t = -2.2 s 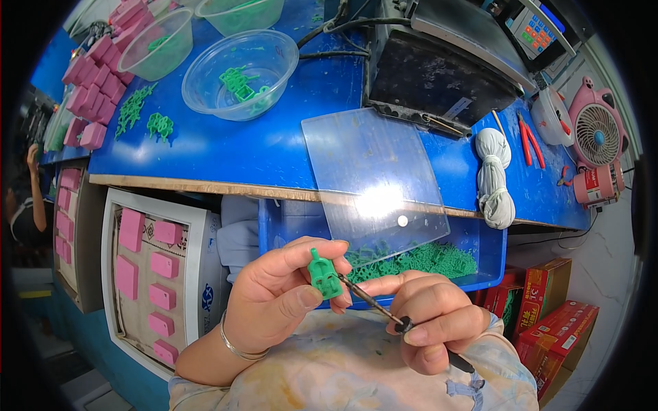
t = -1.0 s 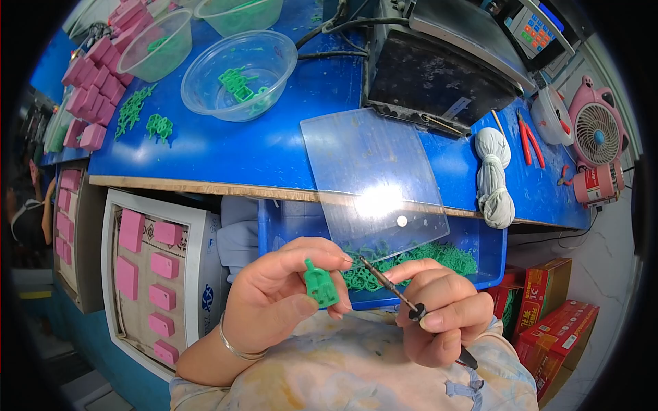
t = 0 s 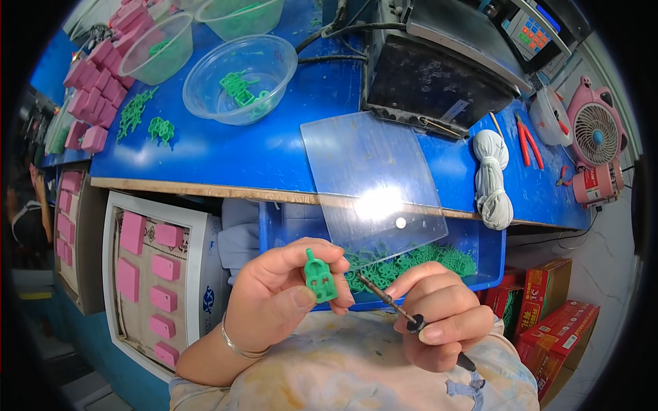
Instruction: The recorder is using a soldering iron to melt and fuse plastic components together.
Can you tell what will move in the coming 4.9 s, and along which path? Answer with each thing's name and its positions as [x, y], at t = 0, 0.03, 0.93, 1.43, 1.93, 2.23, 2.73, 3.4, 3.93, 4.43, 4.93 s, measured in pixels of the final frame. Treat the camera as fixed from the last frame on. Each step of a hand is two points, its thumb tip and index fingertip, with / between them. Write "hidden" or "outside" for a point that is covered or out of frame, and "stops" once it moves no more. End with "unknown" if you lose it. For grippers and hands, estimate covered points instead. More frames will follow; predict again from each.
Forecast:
black-handled soldering iron: [415, 323] [413, 324] [402, 324] [402, 322] [400, 321] [411, 314] [428, 301] [404, 291] [414, 295] [409, 323] [404, 326]
left hand: [311, 299]/[336, 252] [310, 296]/[335, 251] [310, 293]/[335, 241] [311, 292]/[337, 243] [314, 293]/[336, 245] [315, 293]/[338, 245] [317, 292]/[338, 242] [318, 298]/[336, 246] [317, 297]/[338, 245] [314, 289]/[332, 238] [313, 290]/[332, 242]
right hand: [441, 346]/[426, 330] [437, 349]/[422, 333] [416, 343]/[412, 329] stops

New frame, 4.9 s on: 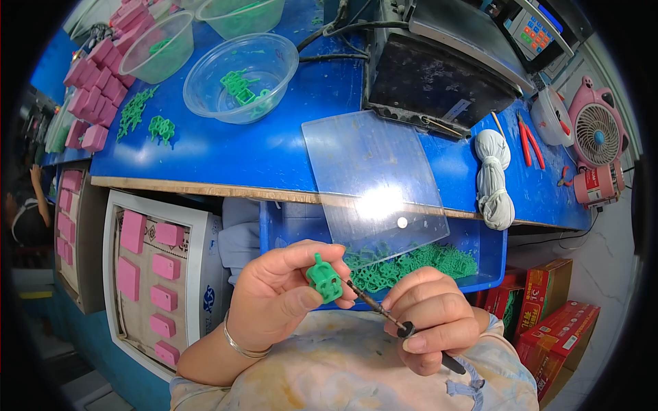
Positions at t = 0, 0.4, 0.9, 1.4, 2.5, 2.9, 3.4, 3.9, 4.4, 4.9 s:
black-handled soldering iron: [405, 330] [401, 331] [397, 333] [395, 334] [396, 331] [396, 330] [396, 329] [405, 315] [410, 291] [401, 299]
green plastic lantern-shaped piece: [325, 281] [322, 281] [320, 281] [322, 281] [316, 268] [281, 243] [238, 209] [201, 176] [230, 103] [230, 103]
left hand: [314, 295]/[334, 247] [300, 281]/[335, 247] [296, 280]/[334, 247] [302, 279]/[334, 248] [292, 263]/[326, 241] unknown
right hand: [420, 359]/[409, 337] [415, 359]/[403, 340] [411, 358]/[400, 341] [410, 356]/[396, 343] unknown

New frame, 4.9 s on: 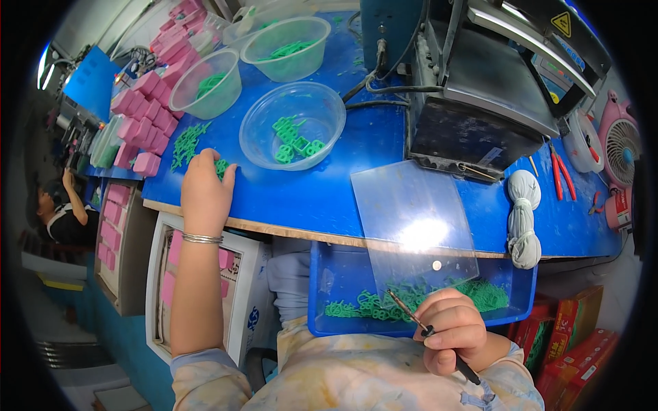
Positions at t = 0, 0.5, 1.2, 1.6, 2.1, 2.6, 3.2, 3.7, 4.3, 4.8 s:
black-handled soldering iron: [428, 332] [416, 297] [412, 305] [412, 305] [416, 301] [414, 299] [415, 298] [417, 290] [445, 302] [428, 338]
green plastic lantern-shaped piece: [220, 166] [346, 305] [371, 324] [372, 326] [373, 322] [368, 323] [369, 323] [381, 326] [373, 315] [342, 264]
left hand: [227, 168]/[212, 149] [350, 325]/[347, 280] [371, 349]/[373, 295] [366, 345]/[375, 307] [370, 343]/[372, 304] [372, 341]/[381, 308] [372, 342]/[380, 309] [378, 349]/[384, 325] [374, 335]/[382, 319] [369, 307]/[353, 264]
right hand: [431, 355]/[430, 337] [383, 340]/[393, 315] [382, 334]/[393, 325] [382, 335]/[393, 325] [385, 329]/[396, 320] [386, 328]/[394, 317] [388, 326]/[395, 315] [398, 319]/[400, 308] [430, 338]/[421, 314] [425, 357]/[418, 350]

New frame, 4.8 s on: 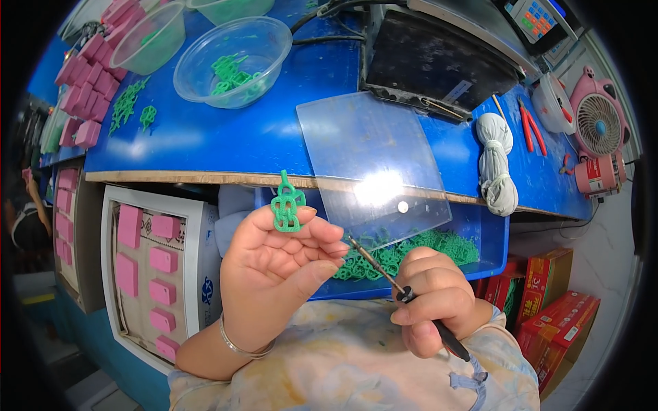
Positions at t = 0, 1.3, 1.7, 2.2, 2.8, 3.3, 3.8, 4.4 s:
black-handled soldering iron: [405, 295] [419, 308] [421, 313] [415, 314] [413, 314] [411, 315] stops
green plastic lantern-shaped piece: [287, 207] [327, 261] stops
left hand: [327, 260]/[302, 207] [335, 289]/[341, 260] [336, 289]/[341, 260] [334, 284]/[341, 262] [333, 278]/[342, 263] [337, 288]/[341, 265] stops
right hand: [404, 319]/[396, 311] [457, 352]/[430, 315] [462, 355]/[441, 320] [450, 361]/[432, 321] unknown

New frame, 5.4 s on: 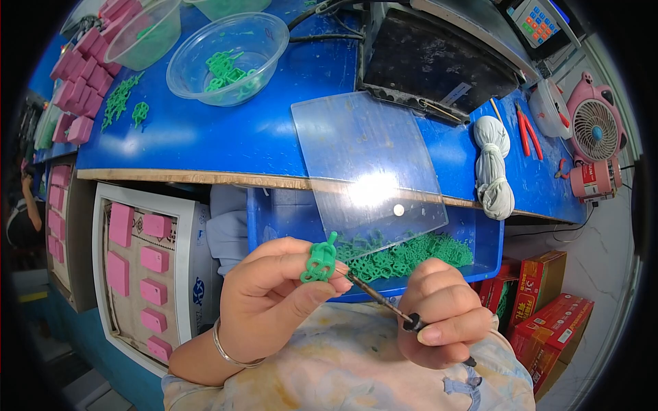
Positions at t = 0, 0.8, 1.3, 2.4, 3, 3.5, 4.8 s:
green plastic lantern-shaped piece: [321, 262] [310, 268] [314, 268] [314, 271] [315, 272] [300, 272] [313, 271]
left hand: [328, 288]/[334, 271] [329, 298]/[333, 279] [330, 294]/[330, 278] [336, 300]/[328, 281] [334, 299]/[329, 279] [325, 296]/[318, 287] [329, 294]/[329, 281]
right hand: [449, 365]/[428, 328] [460, 379]/[435, 339] [447, 383]/[428, 333] unknown

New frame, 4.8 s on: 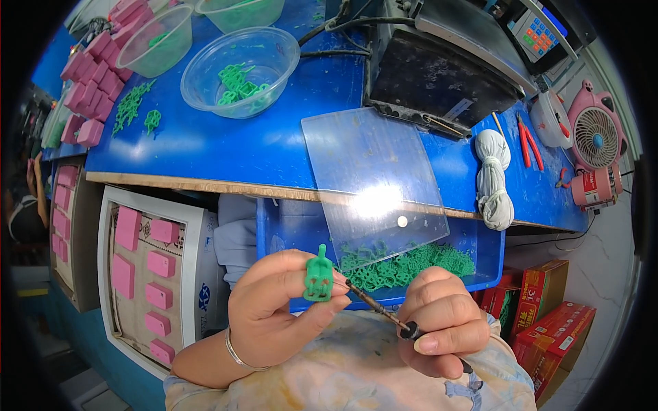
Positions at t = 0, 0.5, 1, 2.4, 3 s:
green plastic lantern-shaped piece: [320, 277] [319, 278] [320, 279] [304, 282] [311, 289]
left hand: [335, 300]/[335, 287] [331, 298]/[332, 287] [335, 301]/[335, 287] [333, 310]/[325, 293] [336, 319]/[325, 296]
right hand: [443, 387]/[425, 340] [438, 385]/[420, 338] [439, 384]/[421, 337] [462, 379]/[429, 338] [419, 365]/[422, 341]

